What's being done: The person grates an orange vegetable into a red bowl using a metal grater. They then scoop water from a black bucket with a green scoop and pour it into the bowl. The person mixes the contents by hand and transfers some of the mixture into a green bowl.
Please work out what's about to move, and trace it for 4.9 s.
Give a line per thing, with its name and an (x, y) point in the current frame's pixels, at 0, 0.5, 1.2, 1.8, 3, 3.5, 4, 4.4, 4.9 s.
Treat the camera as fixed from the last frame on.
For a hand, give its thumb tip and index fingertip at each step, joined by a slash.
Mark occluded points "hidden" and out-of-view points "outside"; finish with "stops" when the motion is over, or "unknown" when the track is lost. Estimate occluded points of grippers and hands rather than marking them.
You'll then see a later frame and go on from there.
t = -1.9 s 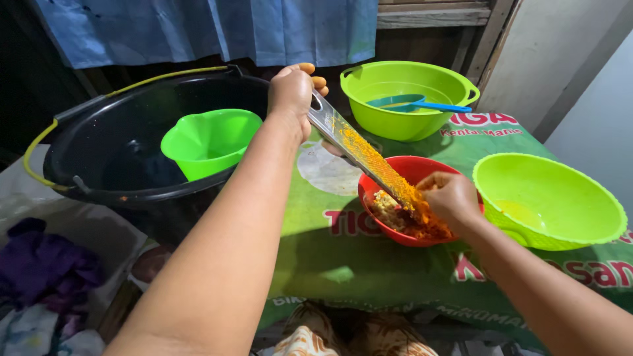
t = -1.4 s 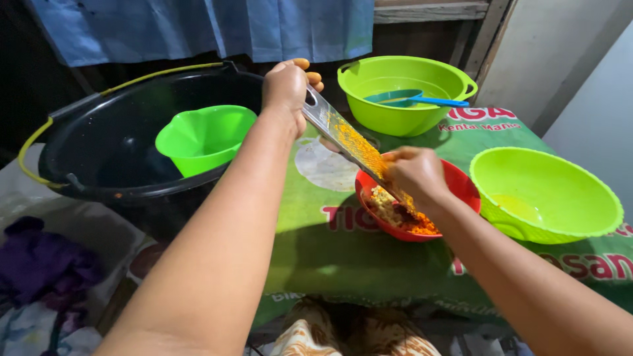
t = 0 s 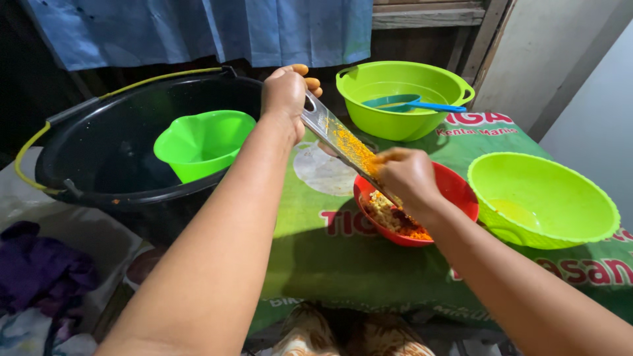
small orange vegetable piece: (374, 164) (404, 188) (386, 167) (372, 160) (398, 181) (397, 180) (396, 185) (394, 183) (400, 184)
right hand: (387, 174)/(379, 166) (413, 193)/(404, 187) (391, 174)/(383, 170) (385, 169)/(376, 162) (403, 188)/(397, 180) (396, 181)/(395, 175) (401, 186)/(393, 178) (405, 187)/(396, 176) (403, 186)/(392, 179)

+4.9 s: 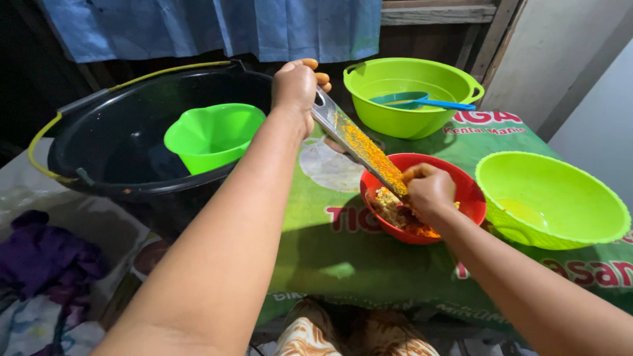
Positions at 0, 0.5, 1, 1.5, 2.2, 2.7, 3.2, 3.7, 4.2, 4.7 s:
small orange vegetable piece: (407, 179) (409, 185) (410, 184) (412, 187) (387, 166) (401, 176) (401, 169) (407, 174) (402, 180) (412, 178)
right hand: (410, 181)/(399, 175) (418, 188)/(407, 178) (415, 191)/(410, 183) (412, 189)/(410, 186) (403, 171)/(392, 165) (407, 180)/(401, 173) (405, 176)/(400, 172) (412, 174)/(402, 172) (410, 182)/(400, 171) (427, 170)/(415, 164)

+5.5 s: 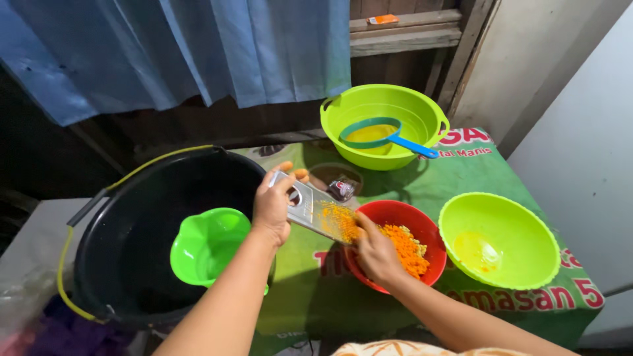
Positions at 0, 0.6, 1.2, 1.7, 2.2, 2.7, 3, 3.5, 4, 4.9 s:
flat metal grater: (321, 214) (334, 219) (328, 202) (332, 208) (301, 205) (299, 206) stops
green plastic water scoop: (211, 247) (211, 247) (211, 247) (211, 247) (211, 247) (211, 247) (211, 247) (211, 247) (211, 247) (226, 245)
left hand: (291, 176)/(291, 164) (298, 188)/(301, 161) (303, 166)/(304, 141) (296, 169)/(298, 143) (263, 171)/(258, 147) (242, 147)/(251, 147) (201, 192)/(195, 195) (252, 274)/(206, 262) (231, 272)/(195, 283) (257, 271)/(233, 291)
right hand: (360, 230)/(356, 214) (400, 241)/(386, 220) (366, 241)/(361, 238) (421, 269)/(410, 254) (396, 261)/(383, 245) (370, 242)/(361, 231) (373, 229)/(365, 216) (350, 223)/(348, 212) (354, 226)/(347, 216) (327, 209)/(316, 178)

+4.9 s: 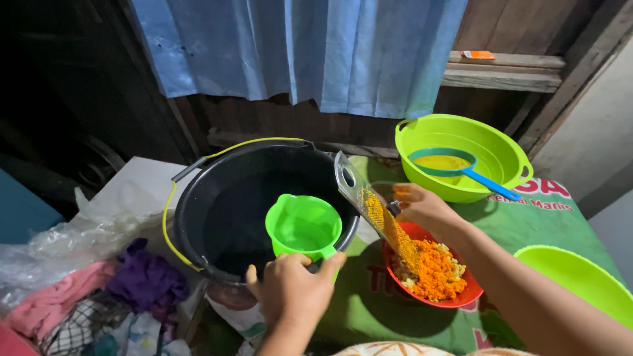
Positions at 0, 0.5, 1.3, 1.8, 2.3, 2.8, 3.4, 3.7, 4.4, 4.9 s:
flat metal grater: (375, 210) (375, 210) (454, 188) (501, 214) (508, 215) stops
green plastic water scoop: (304, 227) (305, 229) (305, 200) (399, 173) (487, 184) (505, 179) (501, 172) (490, 178) (502, 169) (503, 172)
left hand: (339, 257)/(311, 269) (321, 258)/(303, 251) (285, 226)/(274, 221) (368, 181)/(362, 172) (478, 168)/(458, 162) (508, 158)/(488, 146) (506, 150)/(486, 137) (499, 158)/(479, 140) (520, 149)/(502, 128) (527, 156)/(515, 129)
right hand: (400, 219)/(394, 188) (405, 208)/(394, 190) (482, 140)/(478, 128) (563, 179)/(560, 174) (588, 183)/(573, 175) (584, 185)/(565, 181) (583, 184)/(566, 182) (582, 184)/(564, 177) (578, 180)/(561, 173) (578, 180)/(561, 172)

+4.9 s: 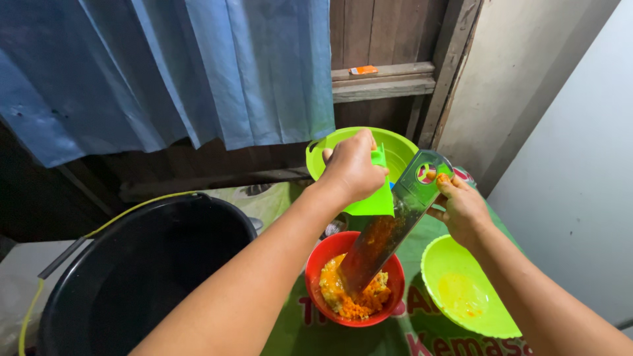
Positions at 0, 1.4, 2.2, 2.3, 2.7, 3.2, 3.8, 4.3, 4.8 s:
green plastic water scoop: (371, 189) (193, 195) (174, 276) (177, 267) (193, 226) (309, 202) (350, 193) (349, 196) (343, 203)
left hand: (385, 171)/(370, 147) (178, 191)/(159, 182) (149, 269)/(137, 266) (145, 266)/(132, 262) (154, 230)/(139, 221) (289, 189)/(278, 180) (347, 177)/(332, 167) (349, 180)/(334, 171) (348, 188)/(334, 174)
right hand: (440, 178)/(427, 173) (442, 179)/(431, 175) (439, 178)/(429, 174) (439, 178)/(429, 174) (437, 181)/(427, 175) (428, 175)/(418, 173) stops

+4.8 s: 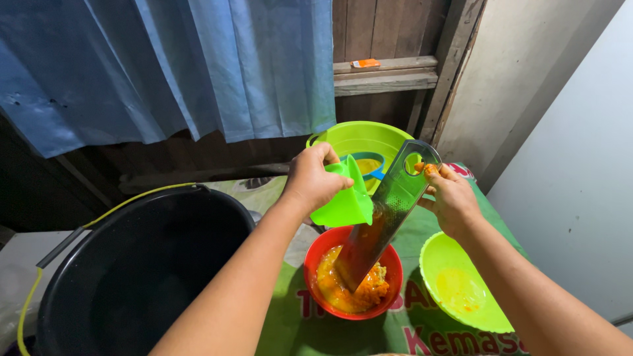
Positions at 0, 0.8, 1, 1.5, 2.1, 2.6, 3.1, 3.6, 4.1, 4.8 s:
flat metal grater: (388, 214) (389, 212) (388, 211) (386, 209) (392, 194) (409, 189) (424, 192) (466, 198) (452, 218) (483, 268)
green plastic water scoop: (344, 196) (340, 205) (340, 207) (345, 207) (322, 202) (292, 193) (307, 206) (302, 233) (314, 228) (323, 222)
left hand: (349, 181)/(335, 166) (352, 194)/(338, 175) (352, 197)/(340, 179) (346, 205)/(347, 189) (327, 206)/(316, 189) (293, 191)/(271, 183) (297, 202)/(276, 203) (278, 232)/(269, 250) (288, 229)/(277, 245) (298, 223)/(286, 240)
right hand: (428, 169)/(418, 168) (429, 168)/(417, 165) (428, 168)/(416, 165) (421, 168)/(410, 165) (431, 154)/(424, 151) (454, 140)/(449, 143) (483, 141)/(474, 144) (568, 189)/(560, 185) (547, 188)/(535, 188) (576, 295)/(562, 291)

